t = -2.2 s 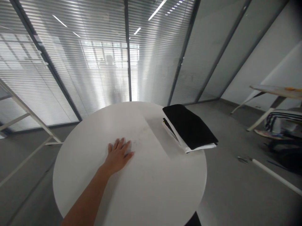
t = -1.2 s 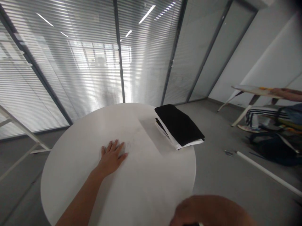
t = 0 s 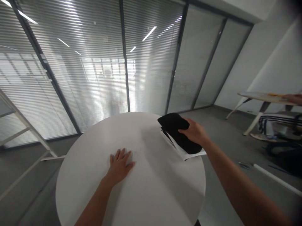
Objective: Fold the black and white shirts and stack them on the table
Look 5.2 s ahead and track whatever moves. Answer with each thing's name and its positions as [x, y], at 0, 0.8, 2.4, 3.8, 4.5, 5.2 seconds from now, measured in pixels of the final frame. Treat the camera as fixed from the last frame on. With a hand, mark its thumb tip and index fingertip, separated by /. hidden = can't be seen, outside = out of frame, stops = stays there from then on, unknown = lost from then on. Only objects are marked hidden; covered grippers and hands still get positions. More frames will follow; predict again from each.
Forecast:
black shirt: [178, 132] [127, 149] [86, 187] [107, 154] [93, 161] [92, 161]
white shirt: [182, 153] [182, 153] [182, 153] [182, 153] [182, 153] [189, 137]
left hand: [133, 162]/[131, 152] [122, 142]/[122, 138] [62, 206]/[56, 200] [108, 118]/[110, 116] [121, 142]/[124, 141] [123, 144]/[125, 143]
right hand: [180, 128]/[182, 119] [136, 148]/[137, 138] [112, 180]/[104, 168] [119, 153]/[118, 149] [129, 151]/[126, 149] [172, 133]/[172, 127]

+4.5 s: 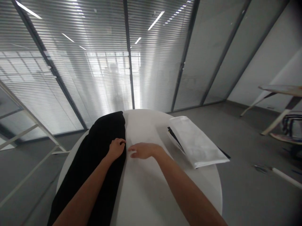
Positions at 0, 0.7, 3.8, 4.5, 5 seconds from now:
black shirt: [93, 164] [93, 164] [94, 130] stops
white shirt: [196, 142] [201, 143] [98, 188] [101, 168] [107, 168]
right hand: [132, 156]/[129, 152] [181, 136]/[181, 129] [117, 155]/[113, 145] [121, 113]/[119, 113] [121, 139]/[125, 127]

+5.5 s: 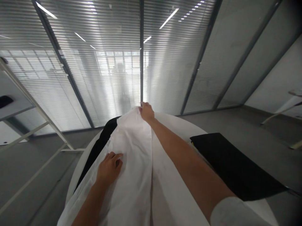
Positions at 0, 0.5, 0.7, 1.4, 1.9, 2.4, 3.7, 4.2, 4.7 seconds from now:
white shirt: [124, 173] [124, 175] [124, 174] [120, 168] [114, 171] [113, 191] stops
black shirt: [234, 166] [234, 166] [234, 166] [246, 165] [229, 156] [187, 157] [159, 175] [110, 178] [105, 197]
left hand: [119, 160]/[123, 155] [112, 155]/[107, 150] [110, 154]/[110, 148] [109, 154]/[107, 148] [140, 155]/[140, 147] [151, 158]/[130, 136] [150, 162]/[144, 142] unknown
right hand: [138, 114]/[138, 112] [157, 142]/[155, 142] [172, 149]/[170, 146] [203, 150]/[207, 134] [223, 138]/[212, 126] [197, 142]/[186, 126] [160, 157]/[158, 135] [167, 137]/[168, 122] [142, 128]/[138, 123]

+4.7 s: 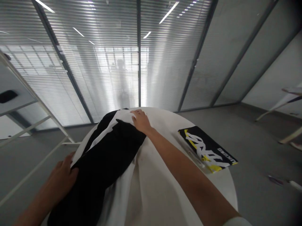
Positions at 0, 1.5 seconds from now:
right hand: [133, 117]/[130, 113] [171, 132]/[168, 131]

